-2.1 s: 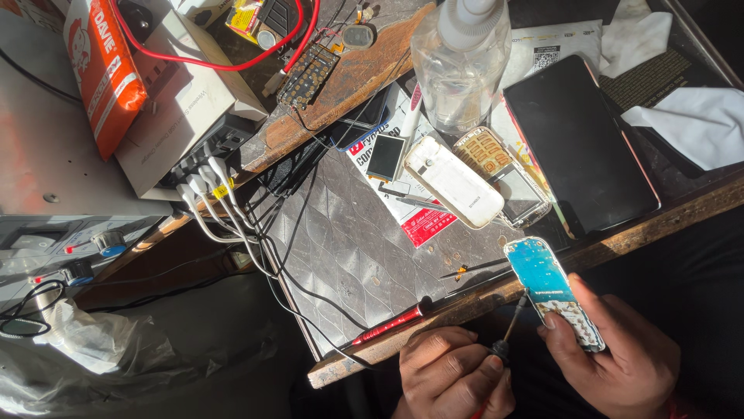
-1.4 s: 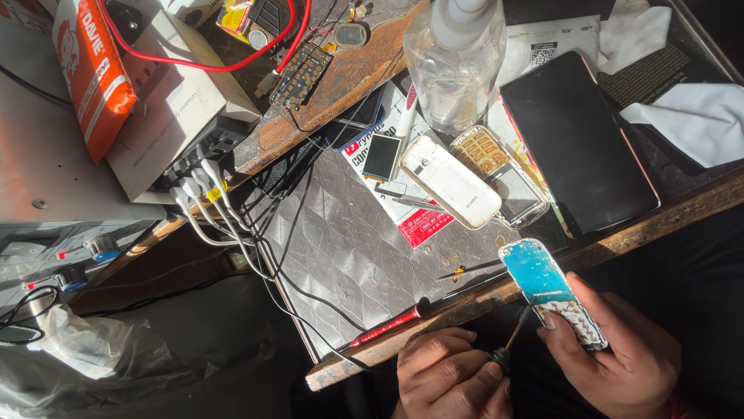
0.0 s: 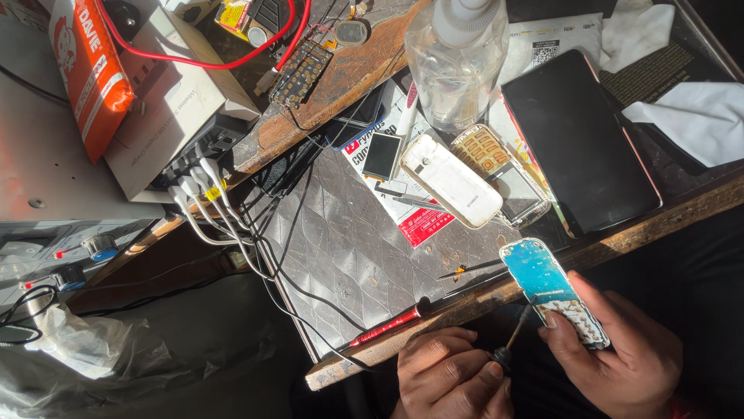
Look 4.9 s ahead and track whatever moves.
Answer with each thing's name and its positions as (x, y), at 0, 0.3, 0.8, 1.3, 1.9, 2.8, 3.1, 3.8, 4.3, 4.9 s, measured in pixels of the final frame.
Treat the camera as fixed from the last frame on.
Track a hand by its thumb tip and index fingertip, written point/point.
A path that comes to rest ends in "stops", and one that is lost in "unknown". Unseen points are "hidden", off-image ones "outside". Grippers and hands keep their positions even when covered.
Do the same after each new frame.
blue phone circuit board: (552, 293) (553, 294) (551, 294) (556, 296) (562, 310) (568, 272) (569, 266) (563, 259) stops
red-handled soldering iron: (501, 357) (502, 359) (498, 354) (504, 361) (476, 338) (506, 380) (510, 367) (513, 344) (513, 341) (512, 336)
left hand: (512, 371)/(498, 372) (514, 372)/(497, 371) (512, 372)/(495, 371) (514, 374)/(499, 374) (467, 328)/(458, 322) (526, 383)/(509, 372) (522, 377)/(510, 366) (522, 355)/(510, 350) stops
right hand: (550, 317)/(570, 273) (549, 317)/(569, 274) (549, 316)/(569, 274) (551, 320)/(570, 275) (561, 334)/(585, 288) (583, 299)/(577, 247) (584, 293)/(579, 242) (577, 285)/(575, 236) stops

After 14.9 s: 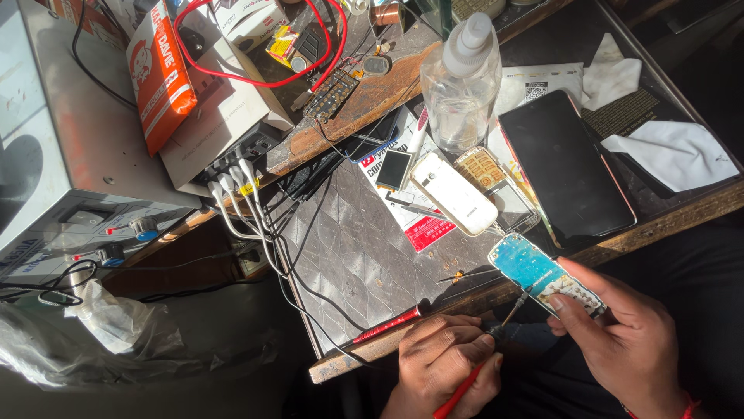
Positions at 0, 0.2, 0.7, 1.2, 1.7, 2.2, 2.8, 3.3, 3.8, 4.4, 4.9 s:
blue phone circuit board: (545, 277) (546, 277) (545, 278) (546, 278) (575, 280) (701, 283) (647, 256) (553, 240) (554, 251) stops
red-handled soldering iron: (493, 334) (492, 334) (494, 336) (494, 334) (438, 326) (439, 301) (440, 305) (460, 318) (506, 316) (514, 309) (513, 309)
left hand: (501, 355)/(493, 349) (501, 355)/(493, 349) (500, 355)/(492, 348) (502, 356)/(494, 348) (448, 345)/(433, 327) (439, 319)/(424, 307) (439, 322)/(422, 308) (473, 332)/(450, 321) (509, 336)/(497, 317) (519, 331)/(507, 317) (516, 331)/(505, 312)
right hand: (558, 300)/(559, 261) (557, 300)/(559, 261) (558, 299)/(559, 261) (557, 300)/(561, 261) (593, 306)/(603, 265) (721, 330)/outside (663, 293)/(690, 236) (563, 260)/(567, 220) (563, 275)/(568, 233) (560, 282)/(565, 240) (560, 282)/(564, 242)

